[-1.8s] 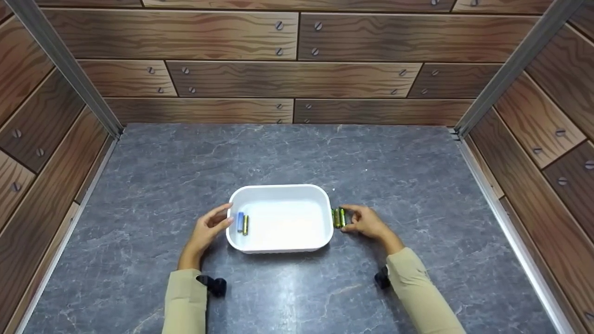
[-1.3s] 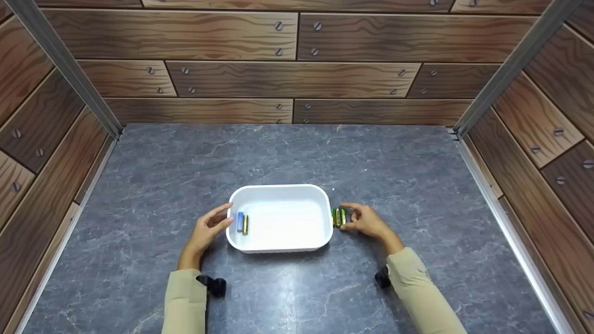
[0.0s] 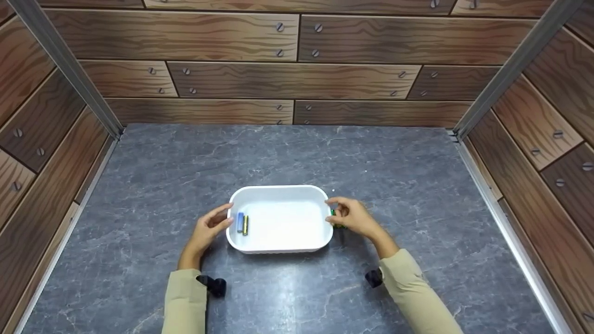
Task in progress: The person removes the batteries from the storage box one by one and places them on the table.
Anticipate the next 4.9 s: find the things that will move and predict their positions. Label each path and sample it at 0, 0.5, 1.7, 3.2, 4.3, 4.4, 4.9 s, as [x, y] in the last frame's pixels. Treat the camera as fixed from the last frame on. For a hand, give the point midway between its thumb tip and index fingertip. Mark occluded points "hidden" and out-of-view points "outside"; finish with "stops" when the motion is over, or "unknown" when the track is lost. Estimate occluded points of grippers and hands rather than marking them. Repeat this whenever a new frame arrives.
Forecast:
right hand: [333, 214] [322, 217] [292, 227] [257, 228] stops

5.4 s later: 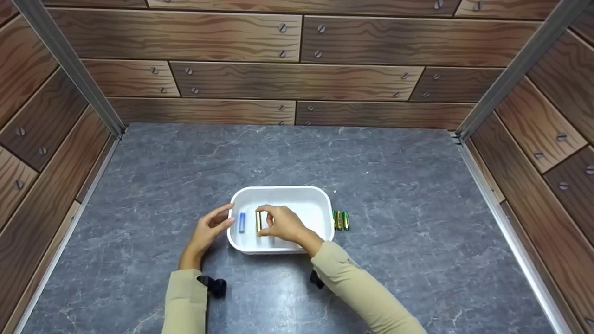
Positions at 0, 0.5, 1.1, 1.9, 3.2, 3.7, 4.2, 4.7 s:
gold and black battery: [258, 221] [266, 218] [281, 212] [305, 210] [340, 212] [346, 216] [350, 218] [351, 220]
right hand: [266, 225] [274, 222] [287, 217] [311, 214] [344, 216] [351, 219] [354, 221] [356, 223]

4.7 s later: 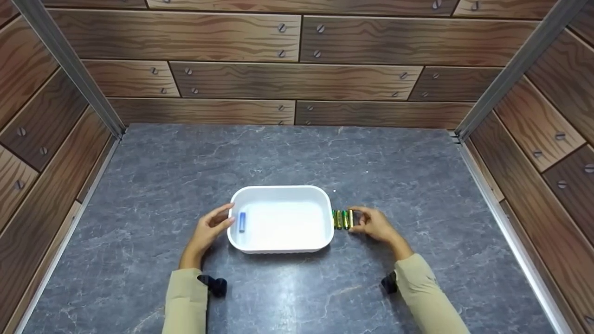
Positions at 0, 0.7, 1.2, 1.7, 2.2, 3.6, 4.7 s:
right hand: [356, 223] [355, 222] [353, 218] [340, 215] [325, 219] [286, 226] [260, 229]

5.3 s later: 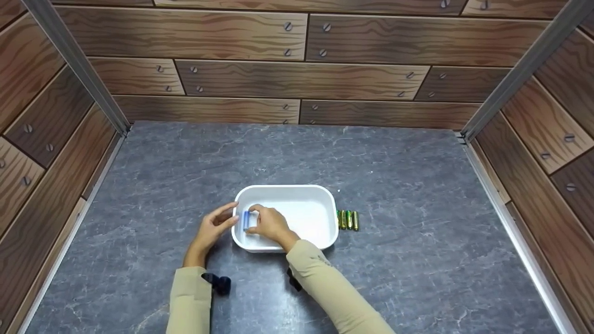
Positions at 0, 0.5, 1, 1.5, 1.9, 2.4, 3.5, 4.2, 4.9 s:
blue battery: [246, 221] [246, 220] [249, 220] [260, 218] [271, 214] [282, 215] [319, 215] [341, 214] [354, 215]
right hand: [259, 224] [257, 224] [259, 225] [269, 223] [279, 220] [290, 221] [326, 219] [347, 218] [361, 219]

